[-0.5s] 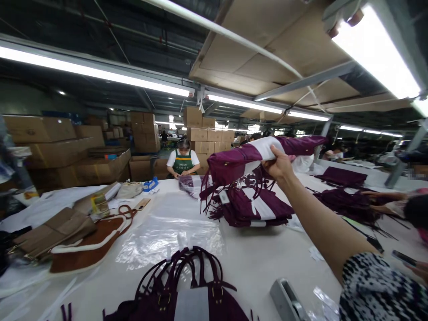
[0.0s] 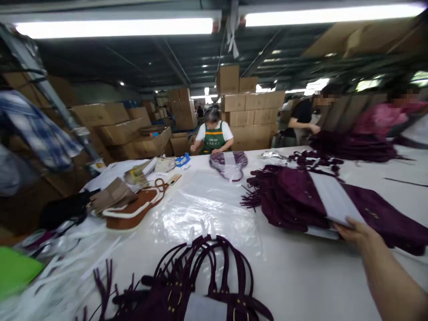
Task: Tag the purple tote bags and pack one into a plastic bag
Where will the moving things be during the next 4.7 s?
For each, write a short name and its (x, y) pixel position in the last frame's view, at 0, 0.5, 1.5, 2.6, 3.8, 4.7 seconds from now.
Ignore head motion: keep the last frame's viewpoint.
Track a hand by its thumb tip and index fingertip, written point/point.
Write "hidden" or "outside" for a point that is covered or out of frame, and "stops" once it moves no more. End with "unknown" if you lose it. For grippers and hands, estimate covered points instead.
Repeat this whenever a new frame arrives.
right hand: (345, 208)/(342, 212) (335, 226)/(315, 232) outside outside outside (173, 310)/(173, 316)

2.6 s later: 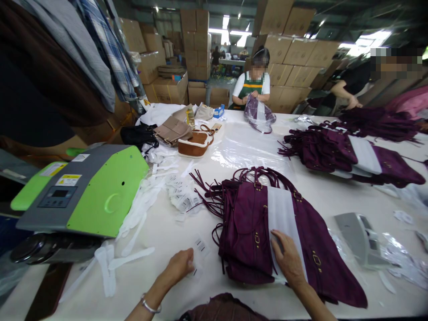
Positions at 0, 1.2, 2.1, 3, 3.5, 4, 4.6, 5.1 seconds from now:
gray hang tag with string: (199, 247) (282, 237) (279, 221) (265, 201) (261, 201) stops
left hand: (190, 268)/(192, 263) (251, 209)/(253, 206) (254, 186)/(257, 186) (261, 186)/(258, 187) (261, 188)/(259, 191) (260, 188)/(257, 191) stops
right hand: (273, 243)/(271, 235) (276, 201)/(276, 208) (262, 188)/(261, 190) (267, 192)/(265, 189) (264, 188)/(263, 188) (262, 189)/(260, 190) (263, 191)/(261, 192) (259, 191)/(257, 190)

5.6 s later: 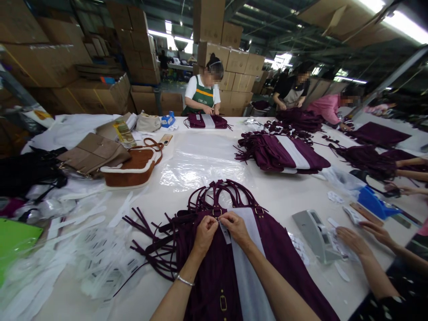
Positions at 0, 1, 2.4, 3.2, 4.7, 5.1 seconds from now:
gray hang tag with string: (225, 234) (225, 234) (225, 234) (222, 234) (223, 242) (223, 242)
right hand: (222, 219)/(220, 220) (220, 219)/(219, 220) (219, 221)/(219, 221) (220, 222)/(218, 221) (322, 260)/(318, 258) (327, 263)/(326, 265)

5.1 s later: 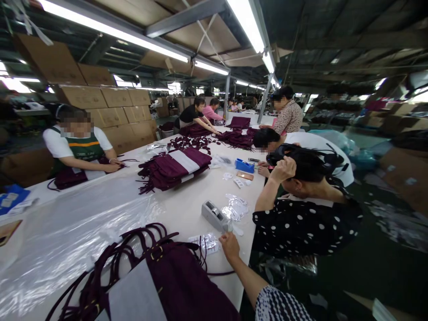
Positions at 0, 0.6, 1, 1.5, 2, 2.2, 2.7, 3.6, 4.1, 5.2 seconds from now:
white barcode tag in clear sleeve: (210, 243) (192, 274) outside outside outside hidden hidden outside outside outside
right hand: (222, 238)/(222, 240) (206, 242)/(209, 243) outside outside outside outside outside (82, 315)/(91, 320) (91, 310)/(88, 315) outside

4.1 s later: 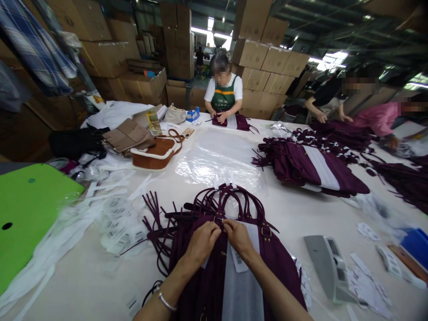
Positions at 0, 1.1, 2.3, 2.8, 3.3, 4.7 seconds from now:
purple tote bag with white wrap band: (242, 280) (242, 280) (242, 280) (242, 280) (242, 280) (240, 289)
white barcode tag in clear sleeve: (238, 259) (228, 254) (209, 214) (208, 214) (212, 211) (204, 257)
left hand: (218, 231)/(219, 233) (214, 218)/(215, 220) (201, 207)/(200, 209) (205, 208)/(203, 210) (214, 218)/(219, 214) (179, 291)/(172, 262)
right hand: (225, 224)/(220, 224) (217, 226)/(212, 222) (214, 214)/(214, 214) (209, 214)/(213, 219) (216, 213)/(216, 215) unknown

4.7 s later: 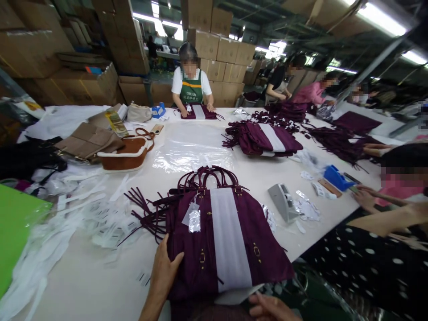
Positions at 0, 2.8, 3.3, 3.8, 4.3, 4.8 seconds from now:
purple tote bag with white wrap band: (227, 237) (274, 137) stops
gray hang tag with string: (142, 277) (142, 277) (142, 277) (145, 282) (149, 286) hidden

